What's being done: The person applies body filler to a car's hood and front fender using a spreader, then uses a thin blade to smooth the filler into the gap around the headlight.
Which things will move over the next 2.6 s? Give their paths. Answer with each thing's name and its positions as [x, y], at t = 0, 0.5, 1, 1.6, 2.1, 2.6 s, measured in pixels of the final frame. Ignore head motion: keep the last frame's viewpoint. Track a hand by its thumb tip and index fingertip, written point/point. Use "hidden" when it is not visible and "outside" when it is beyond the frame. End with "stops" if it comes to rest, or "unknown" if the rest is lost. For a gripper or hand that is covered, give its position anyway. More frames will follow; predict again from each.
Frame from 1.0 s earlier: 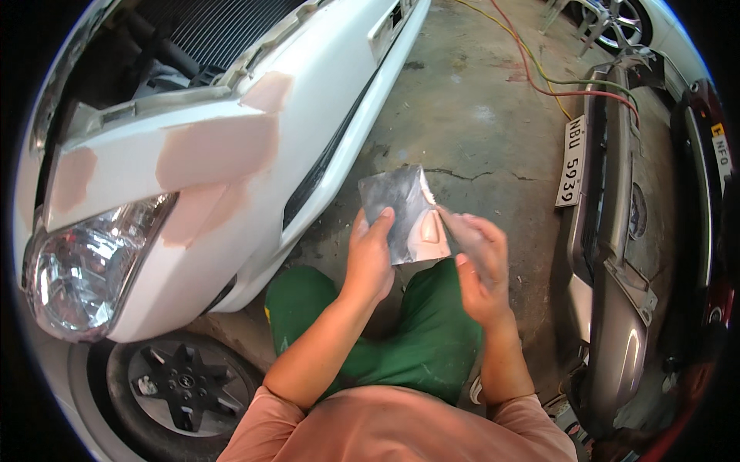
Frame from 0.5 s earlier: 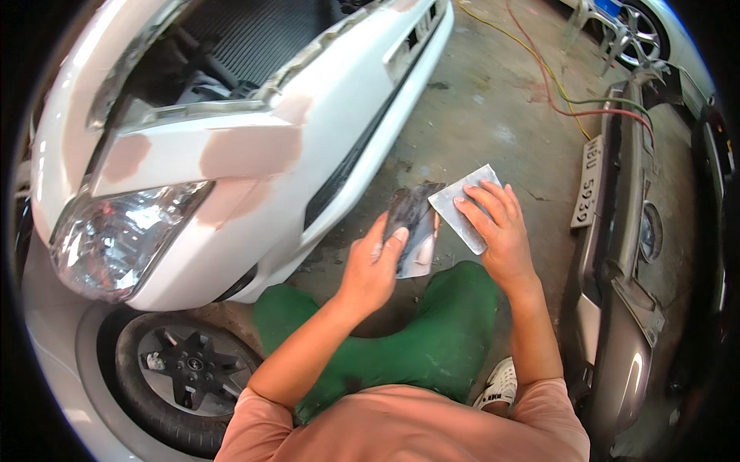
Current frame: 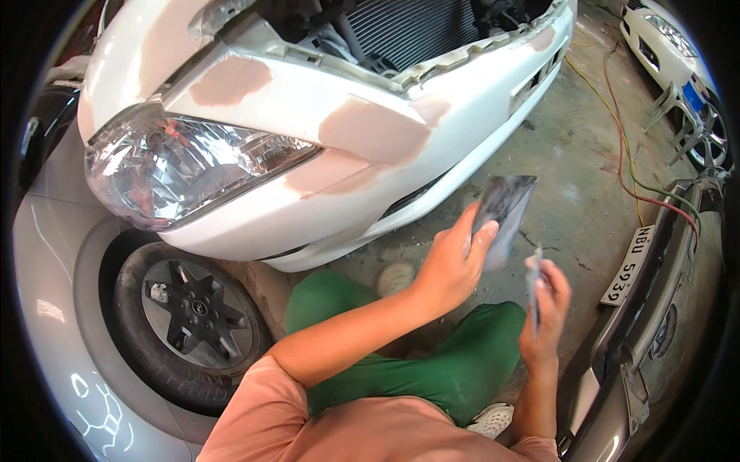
metal mixing plate with pink filler: [504, 217] [515, 196] [517, 170] hidden hidden hidden
thin metal spreader blade: [535, 289] [556, 275] [506, 280] [589, 240] [438, 128] [422, 124]
left hand: [491, 227]/[487, 205] [501, 178]/[506, 173] [513, 181]/[504, 164] [514, 279]/[524, 269] [559, 284]/[562, 276] [538, 283]/[539, 282]
right hand: [516, 303]/[521, 285] [546, 289]/[546, 266] [507, 296]/[507, 266] [641, 266]/[613, 215] [461, 193]/[409, 169] [449, 190]/[393, 164]

